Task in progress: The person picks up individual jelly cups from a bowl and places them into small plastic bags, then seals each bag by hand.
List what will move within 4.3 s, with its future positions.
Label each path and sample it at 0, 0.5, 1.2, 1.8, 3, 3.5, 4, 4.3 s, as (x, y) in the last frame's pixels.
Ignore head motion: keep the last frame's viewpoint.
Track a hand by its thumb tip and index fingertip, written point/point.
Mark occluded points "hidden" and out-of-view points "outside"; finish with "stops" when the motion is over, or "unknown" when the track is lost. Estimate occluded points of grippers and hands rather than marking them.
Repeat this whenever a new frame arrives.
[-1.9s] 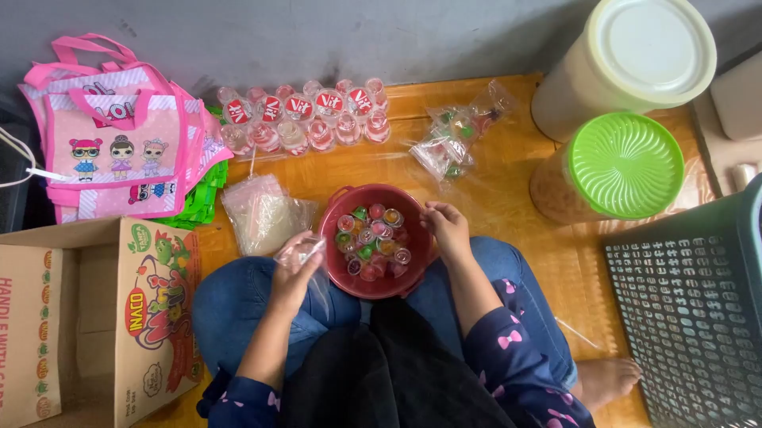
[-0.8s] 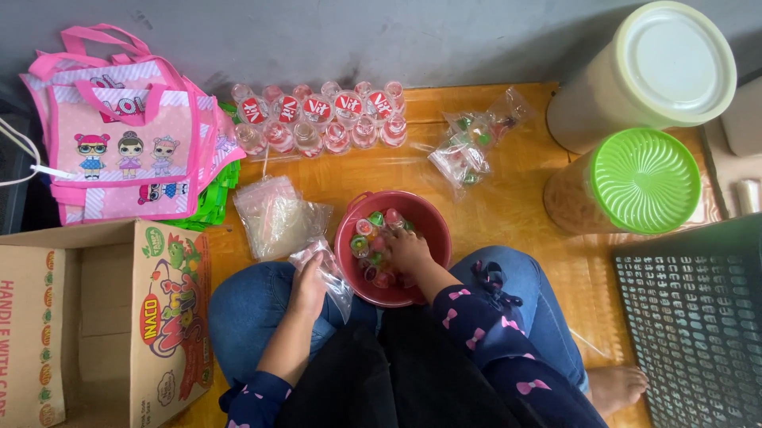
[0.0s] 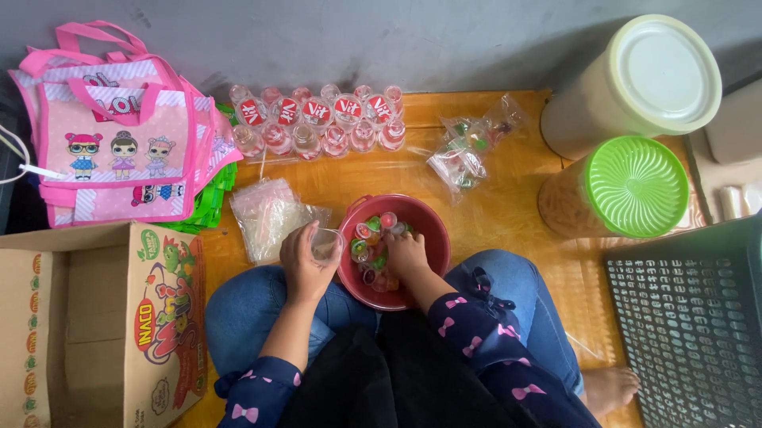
small clear plastic bag: (325, 248) (348, 258) (342, 255) (346, 261) (341, 262) (328, 257) (337, 265) (348, 275)
left hand: (340, 243)/(317, 222) (358, 265)/(345, 232) (359, 261)/(342, 238) (361, 268)/(347, 242) (363, 265)/(342, 242) (350, 257)/(329, 235) (358, 270)/(339, 244) (368, 295)/(334, 250)
right hand: (384, 263)/(389, 239) (389, 247)/(385, 245) (381, 250)/(379, 234) (376, 275)/(375, 259) (369, 260)/(363, 255) (378, 293)/(384, 278) (348, 268)/(346, 254) (356, 288)/(358, 282)

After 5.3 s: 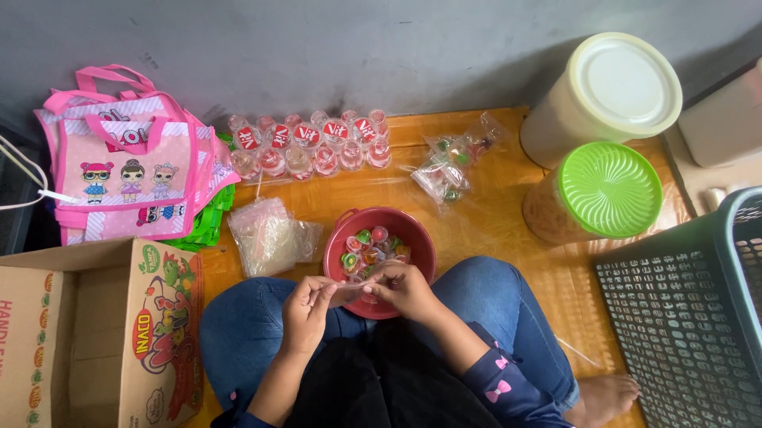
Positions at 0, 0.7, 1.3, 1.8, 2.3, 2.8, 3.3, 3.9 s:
small clear plastic bag: (348, 294) (358, 291) (361, 295) (358, 296) (360, 296) (426, 210) (448, 114) (448, 114)
left hand: (335, 282)/(327, 296) (346, 290)/(343, 294) (353, 293)/(355, 291) (351, 297)/(353, 295) (342, 295)/(345, 293) (305, 266)/(304, 253) (312, 236)/(297, 232) (309, 246)/(303, 242)
right hand: (364, 291)/(366, 286) (355, 302)/(355, 283) (355, 295)/(358, 289) (356, 299)/(357, 292) (375, 284)/(383, 283) (443, 194)/(444, 200) (431, 222)/(431, 215) (420, 238)/(420, 233)

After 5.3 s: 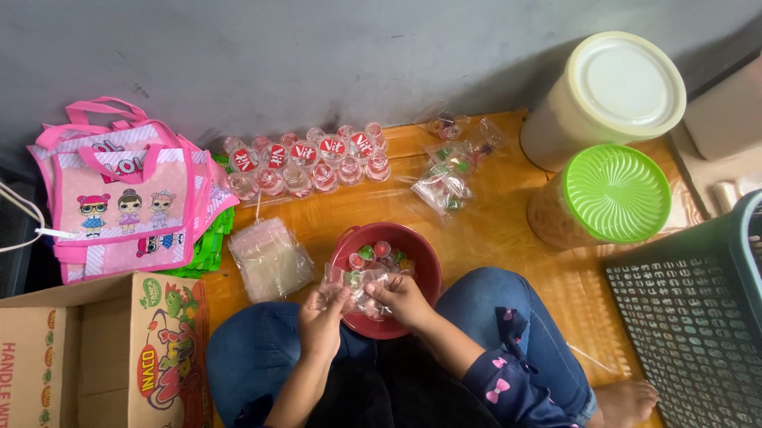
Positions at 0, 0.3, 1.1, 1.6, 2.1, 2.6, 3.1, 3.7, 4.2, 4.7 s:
small clear plastic bag: (355, 291) (357, 285) (355, 307) (310, 297) (328, 296) (336, 302) (330, 299) (333, 300) (318, 299) (325, 305)
purple jelly cup: hidden hidden hidden hidden (357, 292) (336, 302) hidden hidden hidden hidden
green jelly cup: hidden hidden hidden hidden hidden hidden (361, 293) (361, 293) (356, 304) (323, 302)
left hand: (346, 290)/(339, 288) (331, 292)/(334, 294) (383, 346)/(361, 272) (336, 295)/(311, 267) (355, 309)/(331, 269) (363, 314)/(343, 284) (351, 307)/(336, 279) (353, 310)/(336, 278) (333, 295)/(323, 272) (350, 312)/(333, 281)
right hand: (366, 287)/(367, 303) (376, 282)/(379, 269) (369, 307)/(372, 317) (369, 295)/(365, 289) (361, 312)/(361, 290) (348, 280)/(343, 271) (367, 321)/(370, 316) (360, 261)/(355, 252) (349, 314)/(352, 300) (343, 269)/(332, 259)

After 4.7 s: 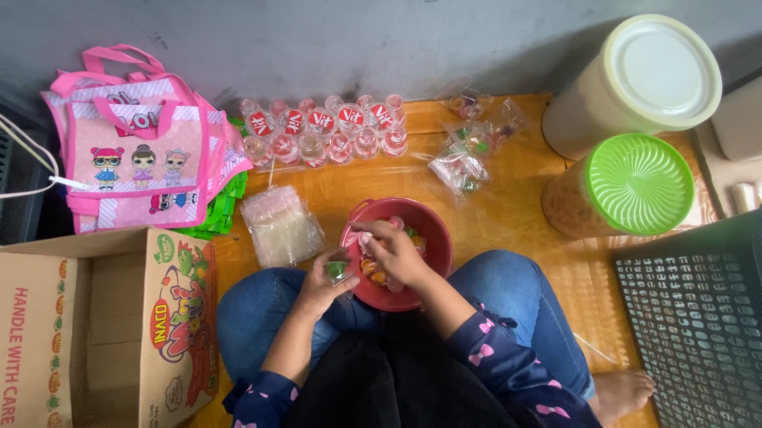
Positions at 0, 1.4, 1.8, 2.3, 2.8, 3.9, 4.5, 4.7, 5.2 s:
small clear plastic bag: (338, 275) (365, 272) (382, 287) (386, 289) (385, 291) (387, 297) (420, 259) (469, 167) (486, 110)
left hand: (363, 283)/(347, 252) (395, 289)/(382, 258) (392, 292)/(398, 284) (379, 286)/(390, 275) (374, 296)/(378, 289) (394, 295)/(398, 293) (360, 282)/(358, 258) (314, 274)/(319, 265) (290, 224)/(283, 220)
right hand: (362, 238)/(350, 228) (384, 290)/(383, 285) (409, 288)/(411, 279) (414, 287)/(416, 281) (416, 291)/(419, 291) (407, 294)/(408, 294) (447, 240)/(458, 243) (493, 165)/(496, 164) (442, 250)/(438, 243)

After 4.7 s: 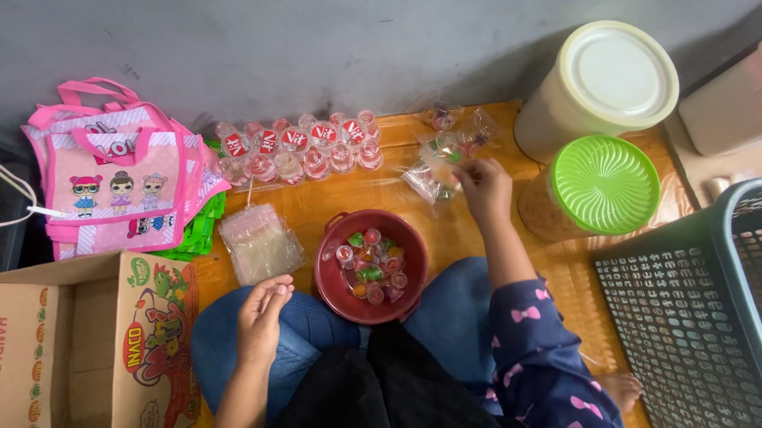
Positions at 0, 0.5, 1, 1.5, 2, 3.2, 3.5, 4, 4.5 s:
small clear plastic bag: (443, 176) (457, 120) stops
small clear plastic bag: hidden (262, 242) (262, 242) (264, 241) (267, 242) (320, 244) (320, 265) (331, 281) (336, 283)
left hand: (282, 288)/(288, 279) (266, 241)/(260, 236) (276, 261)/(261, 253) (257, 244)/(261, 240) (251, 250)/(251, 245) (330, 246)/(323, 239) (321, 253)/(317, 254) (305, 278)/(292, 294) (317, 284)/(303, 289)
right hand: (456, 173)/(459, 171) (414, 258)/(411, 252) (417, 242)/(417, 238) (420, 244)/(418, 240) (420, 245)/(419, 240) (330, 277)/(339, 261) (349, 263)/(349, 276) (365, 267)/(368, 263) (359, 278)/(365, 266)

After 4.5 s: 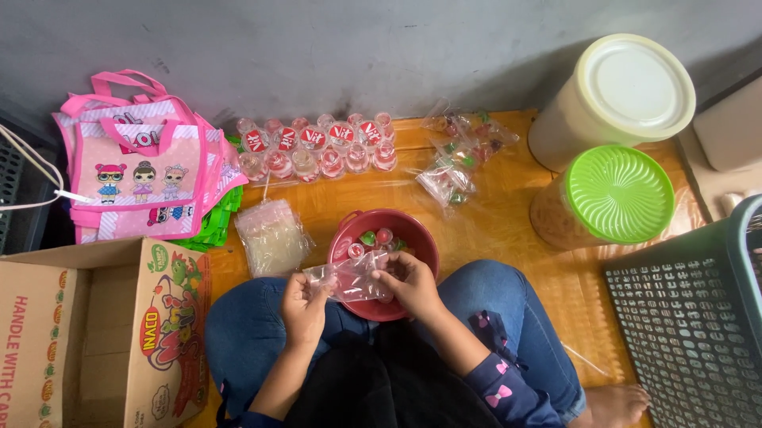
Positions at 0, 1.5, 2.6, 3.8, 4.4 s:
small clear plastic bag: (350, 278) (311, 285) (321, 273) stops
green jelly cup: hidden hidden hidden (356, 274) (358, 290)
left hand: (333, 278)/(319, 282) (316, 265)/(308, 255) (342, 277)/(320, 249) (343, 281)/(325, 249) (337, 280)/(320, 249)
right hand: (374, 274)/(380, 263) (413, 231)/(409, 226) (334, 244)/(328, 229) (354, 239)/(350, 228) (354, 298)/(352, 283)

